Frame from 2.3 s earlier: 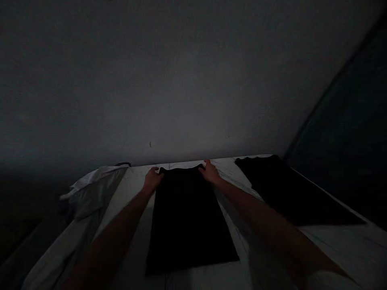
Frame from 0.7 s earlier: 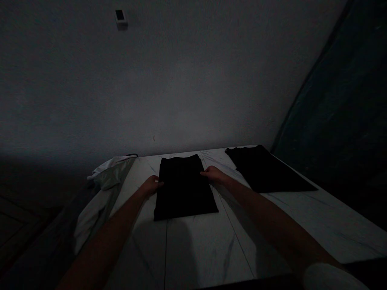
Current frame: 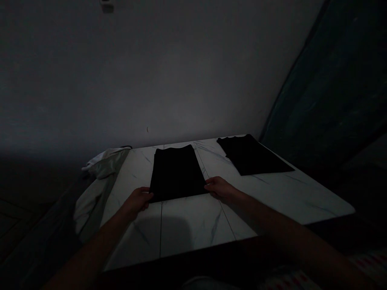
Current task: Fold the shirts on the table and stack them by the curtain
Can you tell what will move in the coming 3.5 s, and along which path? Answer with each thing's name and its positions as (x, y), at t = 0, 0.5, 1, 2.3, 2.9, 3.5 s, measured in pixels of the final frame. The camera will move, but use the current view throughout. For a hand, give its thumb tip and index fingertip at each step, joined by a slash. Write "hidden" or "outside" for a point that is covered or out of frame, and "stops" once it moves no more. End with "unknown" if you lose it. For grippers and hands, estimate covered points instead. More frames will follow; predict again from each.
folded black shirt: (177, 172) (177, 174) (178, 174) (178, 181) stops
left hand: (158, 191)/(152, 191) (155, 195)/(151, 197) (156, 190)/(151, 200) (173, 164)/(173, 158) (163, 157)/(162, 153) (171, 169)/(169, 162)
right hand: (203, 187)/(206, 183) (204, 190)/(204, 184) (204, 183)/(204, 181) (180, 160)/(185, 153) (183, 155)/(187, 149) (180, 163)/(183, 156)

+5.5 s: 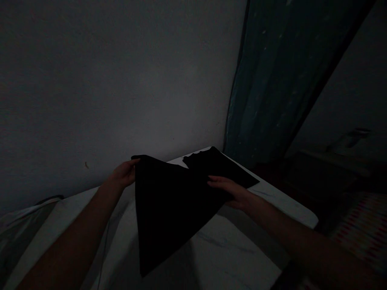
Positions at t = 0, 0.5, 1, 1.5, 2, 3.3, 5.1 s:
folded black shirt: (172, 203) (217, 172) (216, 175) (217, 174) (213, 177) (216, 172) (224, 172)
left hand: (140, 163)/(143, 160) (187, 151)/(187, 150) (188, 161)/(187, 160) (188, 157)/(185, 149) (216, 171)/(212, 164) (220, 203)/(218, 198) (190, 165)/(186, 163)
right hand: (207, 182)/(204, 178) (240, 165)/(240, 163) (240, 175)/(239, 171) (243, 171)/(241, 167) (205, 156)/(205, 152) (250, 178)/(251, 181) (255, 174)/(256, 178)

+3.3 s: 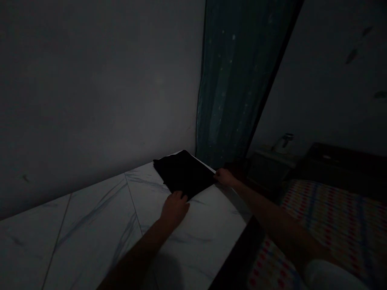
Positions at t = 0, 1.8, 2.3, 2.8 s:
folded black shirt: (183, 173) (192, 173) (156, 188) (156, 188)
left hand: (187, 202)/(186, 198) (161, 169)/(158, 168) (130, 259)/(131, 235) unknown

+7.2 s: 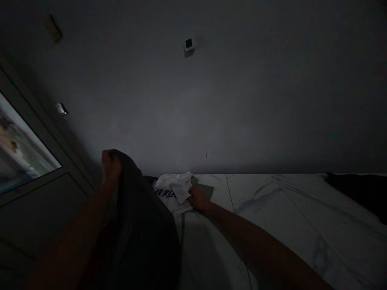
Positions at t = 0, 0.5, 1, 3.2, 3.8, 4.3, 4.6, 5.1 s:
dark grey T-shirt: (145, 234) hidden outside (294, 268) (259, 235) (258, 230) (258, 237) (261, 241)
white T-shirt with dark lettering: (172, 193) (157, 203) stops
left hand: (116, 153)/(116, 152) (113, 171)/(110, 162) outside (184, 171)/(186, 177) (215, 175)/(209, 177) (216, 181)/(212, 181) (214, 183)/(212, 183) (211, 186)/(211, 186)
right hand: (190, 198)/(187, 195) (137, 227)/(137, 220) outside outside (284, 172)/(285, 176) (278, 189)/(275, 190) (267, 186)/(266, 185) (278, 207)/(270, 203)

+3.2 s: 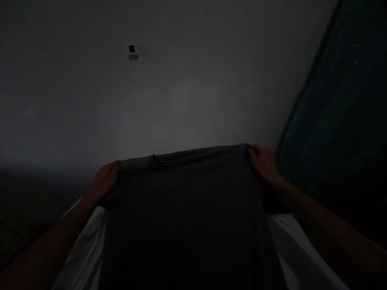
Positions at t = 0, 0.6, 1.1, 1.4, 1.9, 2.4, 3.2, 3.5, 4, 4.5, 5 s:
dark grey T-shirt: (187, 222) (187, 213) (184, 208) (183, 214) (185, 216) (183, 214) (185, 214) (186, 212) (186, 207) stops
left hand: (116, 165)/(121, 171) (160, 170)/(156, 173) (158, 175)/(155, 176) (156, 177)/(155, 177) (154, 180)/(154, 180) (153, 179)/(154, 179) (151, 174)/(152, 176) (148, 171)/(149, 173) (148, 160)/(149, 162) (154, 163)/(154, 165) (156, 170)/(159, 167)
right hand: (249, 148)/(246, 153) (207, 164)/(208, 168) (197, 175)/(197, 177) (194, 175)/(194, 175) (197, 188)/(194, 187) (200, 187)/(193, 188) (204, 177)/(195, 176) (207, 170)/(203, 171) (212, 156)/(213, 155) (200, 160)/(201, 160) (201, 163)/(200, 161)

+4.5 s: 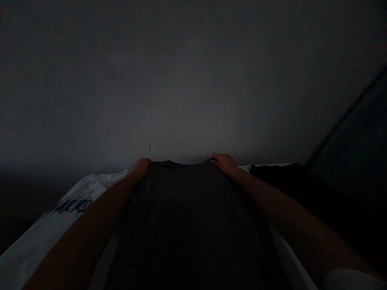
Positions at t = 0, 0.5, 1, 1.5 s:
dark grey T-shirt: (190, 227) (192, 230) outside outside
left hand: (148, 163)/(149, 165) (151, 175)/(155, 169) outside outside
right hand: (212, 160)/(212, 159) (214, 166)/(212, 162) outside outside

